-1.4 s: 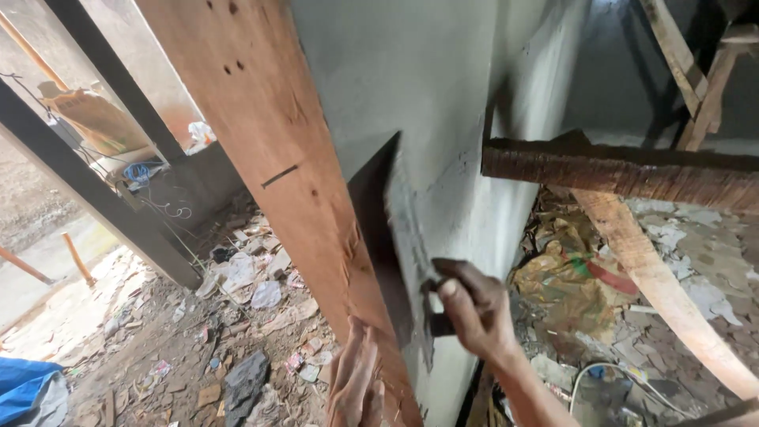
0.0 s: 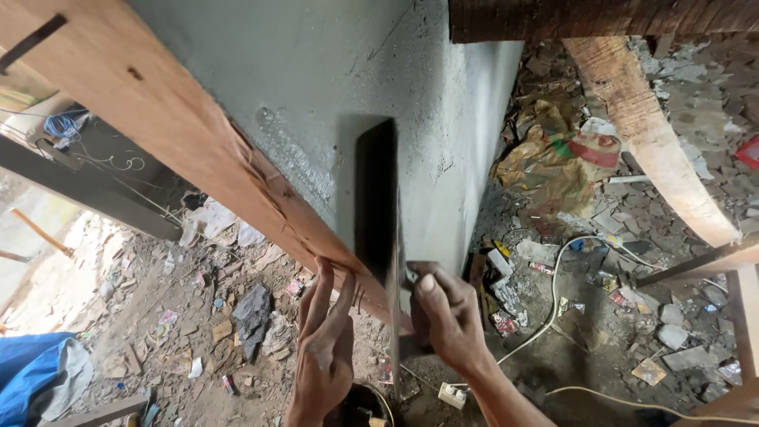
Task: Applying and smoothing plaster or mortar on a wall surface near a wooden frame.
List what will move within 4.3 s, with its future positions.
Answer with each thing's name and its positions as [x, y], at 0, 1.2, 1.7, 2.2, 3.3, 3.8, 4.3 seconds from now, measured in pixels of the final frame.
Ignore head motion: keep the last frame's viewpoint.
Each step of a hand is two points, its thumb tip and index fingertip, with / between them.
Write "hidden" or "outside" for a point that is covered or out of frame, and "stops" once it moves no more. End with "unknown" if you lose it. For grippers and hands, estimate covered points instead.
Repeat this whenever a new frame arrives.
rectangular steel plastering trowel: [396, 273] [424, 269] [442, 222] [332, 339] [427, 198] [451, 173] [414, 230]
left hand: [341, 320]/[348, 278] [338, 327]/[347, 284] [332, 318]/[341, 277] [302, 313]/[316, 279] [362, 330]/[350, 289] unknown
right hand: [428, 279]/[404, 281] [453, 289]/[432, 302] [458, 243]/[440, 253] [354, 380]/[350, 355] [439, 230]/[454, 231] [455, 178]/[459, 199] [437, 231]/[434, 259]

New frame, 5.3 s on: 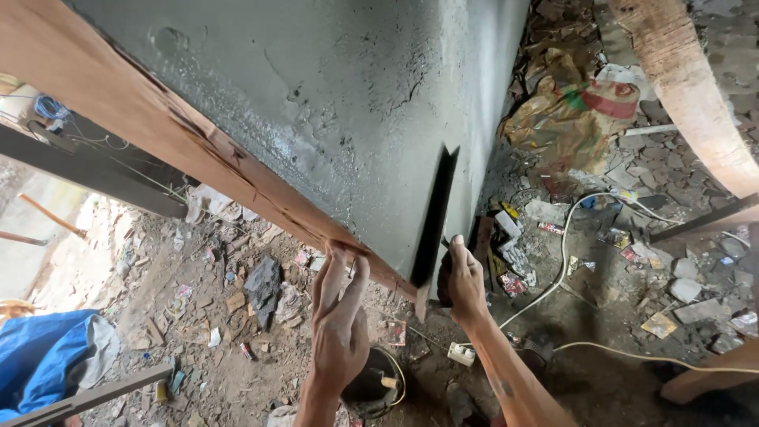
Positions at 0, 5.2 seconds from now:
rectangular steel plastering trowel: [438, 237] outside
right hand: [461, 240]/[452, 266] outside/[440, 13]

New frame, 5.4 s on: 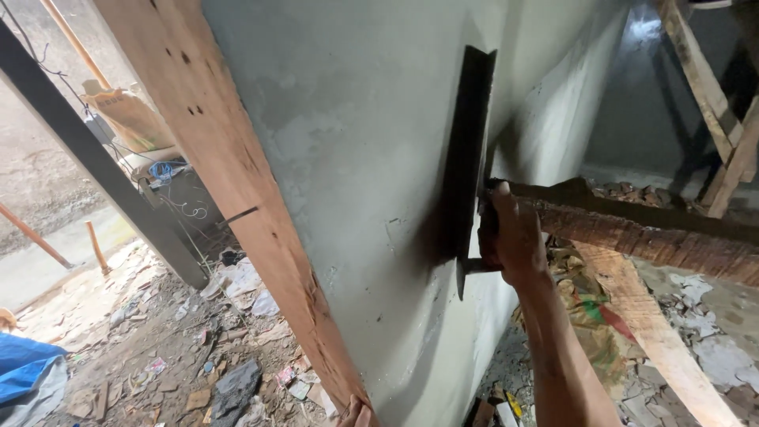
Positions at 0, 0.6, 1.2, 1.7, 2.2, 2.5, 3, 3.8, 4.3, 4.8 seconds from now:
rectangular steel plastering trowel: [477, 180] [380, 345] [368, 410] [451, 276] [298, 333] [440, 312] [390, 407] [401, 267] [412, 235] [436, 371]
right hand: [506, 188]/[493, 224] [447, 350]/[432, 347] [419, 408]/[423, 381] [478, 277]/[470, 314] [363, 379]/[373, 397] [462, 334]/[441, 365] outside [433, 242]/[398, 277] [438, 283]/[429, 304] [467, 376]/[443, 393]

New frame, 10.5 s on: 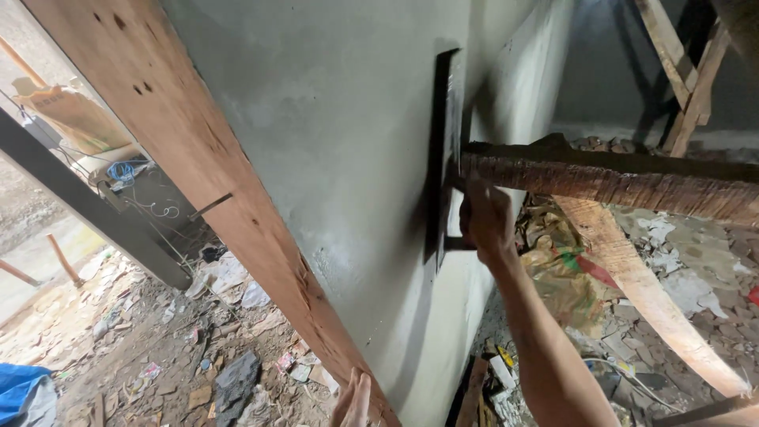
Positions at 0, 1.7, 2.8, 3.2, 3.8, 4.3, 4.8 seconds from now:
rectangular steel plastering trowel: [449, 166] [455, 248] [410, 381] [400, 277] [478, 300] [395, 370] [431, 348]
right hand: [473, 178]/[466, 206] [477, 258]/[472, 282] [442, 381]/[421, 390] [429, 274]/[420, 311] [488, 326]/[462, 329] [427, 396]/[418, 418] [450, 356]/[450, 386]

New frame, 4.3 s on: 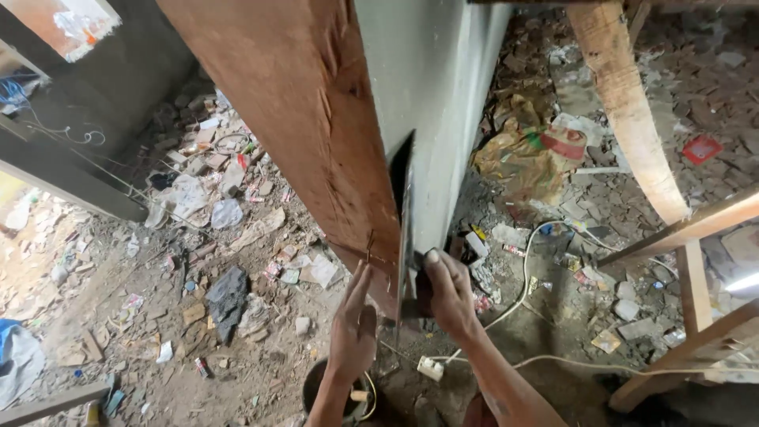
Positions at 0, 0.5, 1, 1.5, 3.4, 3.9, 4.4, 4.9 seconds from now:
rectangular steel plastering trowel: [404, 243] [433, 219] [472, 134] [460, 157] [450, 169] [434, 138] [468, 12] [424, 235]
left hand: [368, 309]/[367, 267] [375, 302]/[373, 257] [385, 299]/[380, 264] [410, 298]/[384, 268] unknown
right hand: [440, 258]/[432, 279] [451, 223]/[455, 249] [484, 187]/[464, 213] [478, 168]/[476, 190] [477, 169]/[451, 180] [456, 142]/[456, 156] [455, 38]/[444, 74] [438, 234]/[439, 253]

